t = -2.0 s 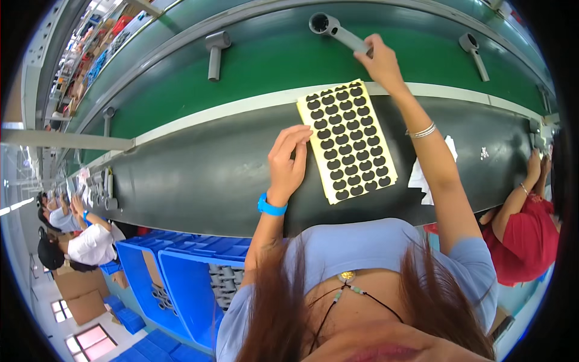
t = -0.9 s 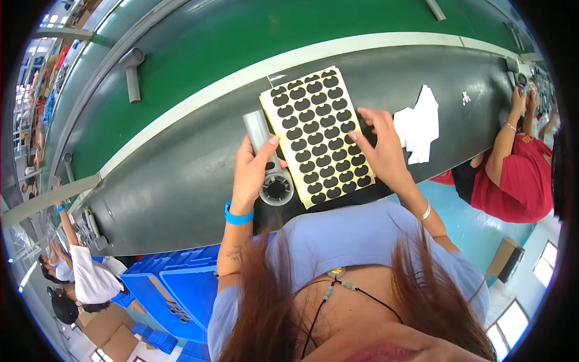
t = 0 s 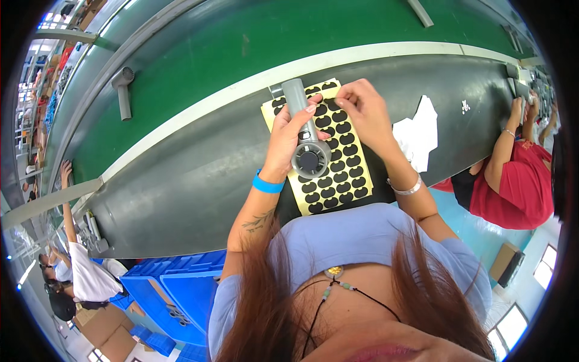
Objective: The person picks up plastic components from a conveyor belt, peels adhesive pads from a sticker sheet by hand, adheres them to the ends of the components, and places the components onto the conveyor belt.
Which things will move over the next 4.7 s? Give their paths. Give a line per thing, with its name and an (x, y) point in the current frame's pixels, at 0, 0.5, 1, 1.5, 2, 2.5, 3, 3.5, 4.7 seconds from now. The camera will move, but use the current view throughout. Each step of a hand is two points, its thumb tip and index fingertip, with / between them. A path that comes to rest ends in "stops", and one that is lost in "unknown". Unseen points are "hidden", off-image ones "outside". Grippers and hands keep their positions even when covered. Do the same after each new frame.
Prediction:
gray plastic fan housing: (303, 129) (305, 119) (303, 127) (284, 119) (264, 127) (264, 97) (253, 115) (287, 121) (292, 122)
black adhesive pad: hidden hidden hidden hidden hidden hidden (343, 63) (343, 115) (317, 145)
left hand: (309, 106)/(313, 102) (311, 100)/(311, 98) (307, 105)/(311, 100) (288, 97)/(287, 88) (266, 104)/(263, 92) (282, 98)/(271, 82) (275, 119)/(256, 99) (303, 139)/(298, 118) (318, 160)/(310, 121)

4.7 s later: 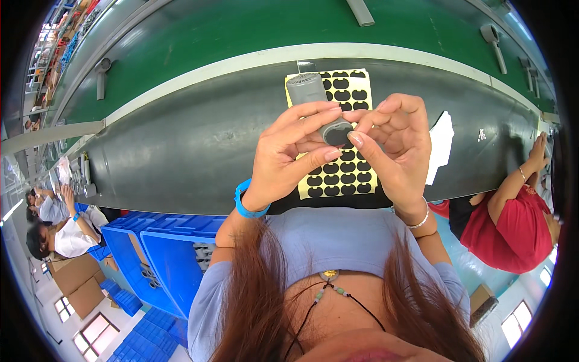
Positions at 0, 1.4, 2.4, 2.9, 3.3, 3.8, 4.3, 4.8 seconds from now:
gray plastic fan housing: (318, 107) (319, 104) (314, 101) (326, 102) (335, 104) (343, 115) (345, 119) (352, 104)
black adhesive pad: (339, 136) (338, 133) (336, 128) (357, 124) (350, 126) (355, 144) (359, 147) (364, 116)
left hand: (335, 152)/(337, 111) (332, 147)/(336, 111) (332, 138)/(338, 111) (343, 140)/(349, 118) (325, 131)/(334, 117) (363, 143)/(356, 129) (367, 149)/(371, 134) (381, 139)/(372, 124)
right hand: (356, 135)/(378, 105) (353, 137)/(378, 106) (353, 129)/(374, 98) (361, 129)/(371, 108) (346, 123)/(340, 91) (342, 130)/(336, 110) (344, 138)/(335, 117) (340, 120)/(337, 98)

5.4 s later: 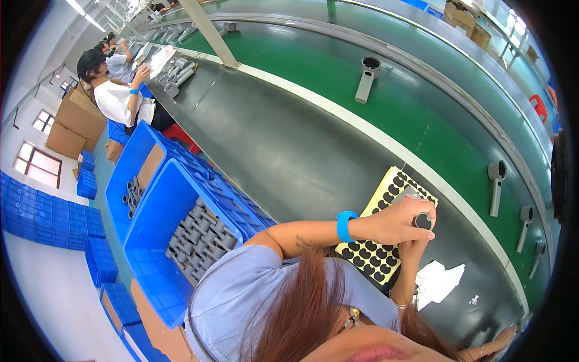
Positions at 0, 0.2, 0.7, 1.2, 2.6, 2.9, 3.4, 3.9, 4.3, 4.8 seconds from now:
gray plastic fan housing: (417, 210) (417, 212) (417, 212) (421, 218) (402, 108) stops
gray plastic fan housing: (367, 79) (367, 79) (367, 79) (367, 79) (367, 79) (314, 60) (354, 177) (384, 189) (389, 213) (389, 216)
black adhesive pad: (422, 221) (423, 223) (422, 224) (422, 228) (399, 127) stops
left hand: (430, 237)/(427, 229) (430, 238)/(427, 230) (425, 240)/(427, 231) (420, 243)/(423, 230) (318, 74)/(303, 67) (326, 55)/(316, 50) (378, 146)/(385, 151) (396, 157)/(402, 159) (391, 219)/(398, 195) (392, 230)/(400, 205)
right hand: (406, 217)/(414, 204) (406, 217)/(415, 204) (398, 221)/(407, 205) (400, 222)/(409, 202) (420, 215)/(427, 205) (426, 213)/(431, 205) (351, 245)/(357, 221) (400, 230)/(406, 222) (420, 217)/(427, 217) (424, 218)/(429, 217)

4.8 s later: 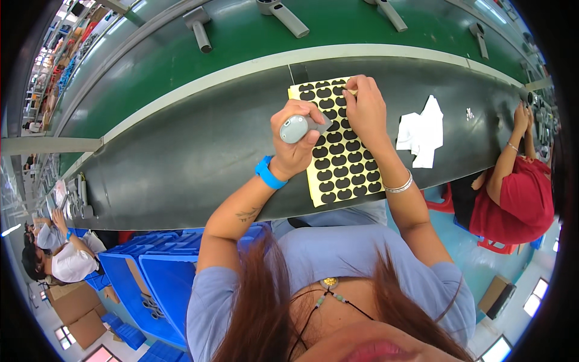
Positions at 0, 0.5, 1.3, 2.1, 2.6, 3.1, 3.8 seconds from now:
gray plastic fan housing: (305, 126) (316, 117) (333, 134) stops
black adhesive pad: (339, 90) (369, 89) (361, 162) stops
left hand: (319, 136)/(303, 107) (339, 132)/(332, 103) (353, 177)/(354, 135) (353, 173)/(357, 136) (352, 172)/(355, 135) (350, 170)/(354, 136) (351, 171)/(357, 140)
right hand: (347, 90)/(350, 85) (375, 92)/(374, 88) (377, 164)/(393, 137) stops

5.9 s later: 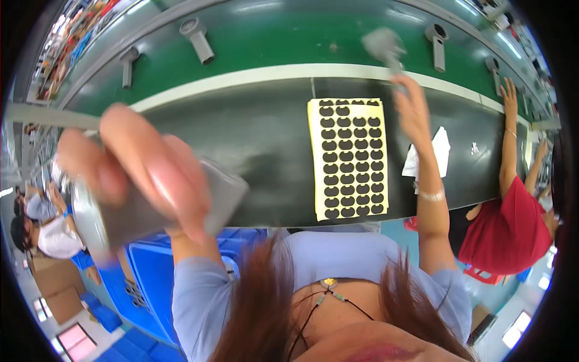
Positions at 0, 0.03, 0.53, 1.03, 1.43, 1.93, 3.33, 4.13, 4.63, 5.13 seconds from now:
gray plastic fan housing: (158, 206) (168, 229) (288, 268) (279, 252) (175, 218) (361, 167) (371, 167) (372, 167) stops
gray plastic fan housing: (390, 57) (409, 68) (453, 143) stops
black adhesive pad: (343, 111) (343, 111) (343, 111) (343, 111) (343, 111) (380, 124) (381, 183) (391, 190) (398, 195) (409, 205)
left hand: (80, 193)/(97, 132) (94, 247)/(112, 179) outside outside (118, 275)/(109, 219) (345, 170)/(348, 140) (352, 183)/(360, 153) (352, 183)/(358, 154) (351, 180)/(359, 156) (354, 182)/(361, 159)
right hand: (387, 86)/(379, 71) (407, 101)/(400, 85) (421, 143)/(422, 132) (347, 114)/(353, 104) (345, 113)/(349, 108) (387, 124)/(388, 119) (377, 174)/(392, 159) (374, 175)/(392, 160) (374, 176)/(390, 159) (379, 176)/(395, 154)

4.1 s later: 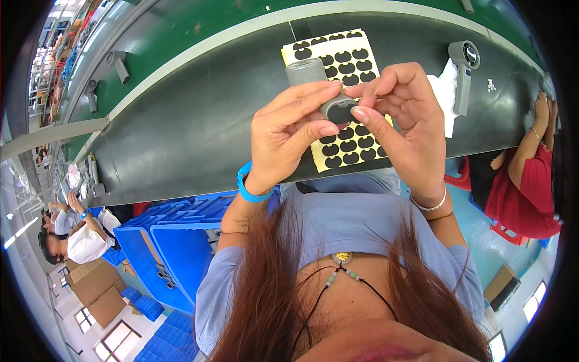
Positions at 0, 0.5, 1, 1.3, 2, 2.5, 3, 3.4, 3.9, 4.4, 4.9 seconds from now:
gray plastic fan housing: (319, 89) (317, 89) (320, 92) (317, 94) (277, 61) outside outside stops
gray plastic fan housing: outside outside outside outside outside outside (231, 8) (263, 81) (260, 81) (253, 88) (329, 87)
black adhesive pad: (342, 112) (339, 113) (346, 122) (341, 126) (234, 70) outside outside stops
black adhesive pad: (308, 54) (308, 54) (308, 54) (308, 54) (308, 54) (308, 54) (308, 54) (308, 54) (308, 54) (311, 53) (381, 101)
left hand: (336, 125)/(336, 89) (334, 122)/(337, 91) (338, 124)/(340, 95) (336, 123)/(338, 93) (283, 66)/(289, 57) outside (215, 3)/outside (271, 90)/(259, 64) (275, 90)/(260, 66) (269, 100)/(250, 75) (332, 109)/(336, 80)
right hand: (358, 111)/(376, 89) (358, 112)/(373, 87) (365, 111)/(378, 80) (364, 108)/(377, 81) (321, 78)/(293, 56) outside (322, 60)/(325, 48) (316, 60)/(318, 48) (314, 60)/(317, 52) (322, 47)/(323, 44) (398, 97)/(404, 82)

